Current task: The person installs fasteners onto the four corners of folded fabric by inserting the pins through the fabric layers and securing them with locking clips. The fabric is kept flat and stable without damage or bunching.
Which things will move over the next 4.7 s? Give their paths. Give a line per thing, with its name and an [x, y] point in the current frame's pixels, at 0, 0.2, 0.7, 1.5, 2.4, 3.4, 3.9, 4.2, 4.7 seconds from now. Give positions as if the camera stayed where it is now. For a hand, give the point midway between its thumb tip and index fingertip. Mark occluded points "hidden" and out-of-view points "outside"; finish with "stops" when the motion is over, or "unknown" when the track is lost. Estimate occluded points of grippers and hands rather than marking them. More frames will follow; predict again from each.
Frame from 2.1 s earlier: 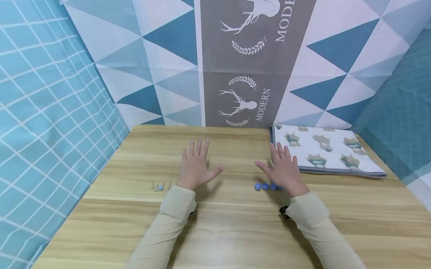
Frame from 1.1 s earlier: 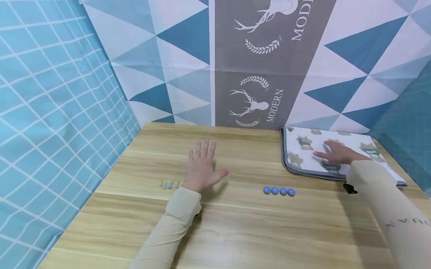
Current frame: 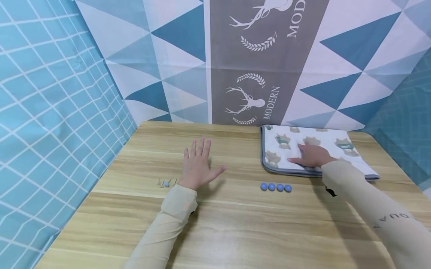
folded bear-print fabric with gray trim: [315, 152] [301, 151] [270, 150] [249, 149] [243, 148] stops
small flat-headed fastener pin: [175, 182] hidden hidden hidden hidden hidden hidden [175, 183] [192, 155]
left hand: [213, 153] [212, 153] [211, 154] [211, 157] [200, 157] [170, 181] [167, 188] [166, 187] [187, 158]
right hand: [291, 152] [279, 152] [249, 154] [226, 159] [220, 158] [200, 158] [202, 152] [204, 147] [204, 145]

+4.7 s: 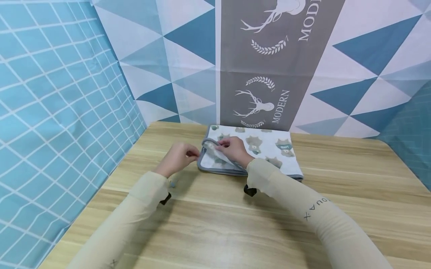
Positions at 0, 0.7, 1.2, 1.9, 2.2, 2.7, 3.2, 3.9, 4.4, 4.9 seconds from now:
round blue locking clip: [271, 192] [271, 192] [271, 192] [271, 192] [271, 192] [271, 192] [271, 192] [265, 184] [233, 138] [224, 134]
left hand: [194, 159] [206, 148] [206, 147] [204, 143] [205, 148] [206, 150] [203, 147] [203, 146] [206, 143] [207, 143]
right hand: [212, 146] [212, 145] [211, 145] [210, 148] [208, 152] [220, 152] [261, 184] [260, 186] [230, 138] [221, 132]

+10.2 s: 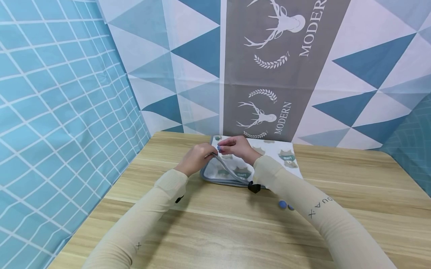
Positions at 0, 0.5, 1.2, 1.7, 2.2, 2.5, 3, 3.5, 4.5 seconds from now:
left hand: [213, 155] [213, 154] [211, 153] [208, 157] [208, 171] [204, 175] [201, 178] [197, 178] [177, 197]
right hand: [215, 147] [214, 148] [215, 158] [222, 149] [244, 128] [263, 125] [270, 139] [268, 138] [212, 183]

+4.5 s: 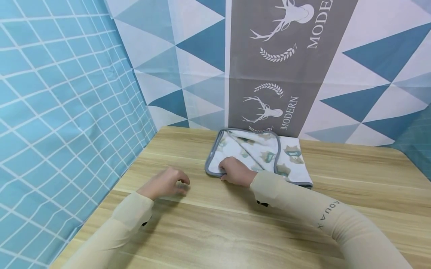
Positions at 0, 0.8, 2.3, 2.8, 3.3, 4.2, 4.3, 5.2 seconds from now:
left hand: [182, 191] [178, 192] [215, 148] [216, 147] [217, 146] [218, 145] [218, 147] [213, 155]
right hand: [216, 178] [218, 169] [226, 141] [225, 142] [223, 144] [221, 147] [220, 148] [260, 181]

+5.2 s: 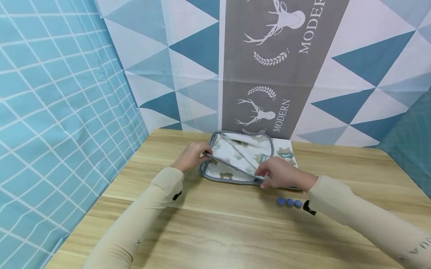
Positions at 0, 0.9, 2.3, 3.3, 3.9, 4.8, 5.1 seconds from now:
round blue locking clip: [281, 202] [281, 201] [224, 146] [220, 148] stops
right hand: [255, 183] [278, 204] [220, 146] [217, 147] stops

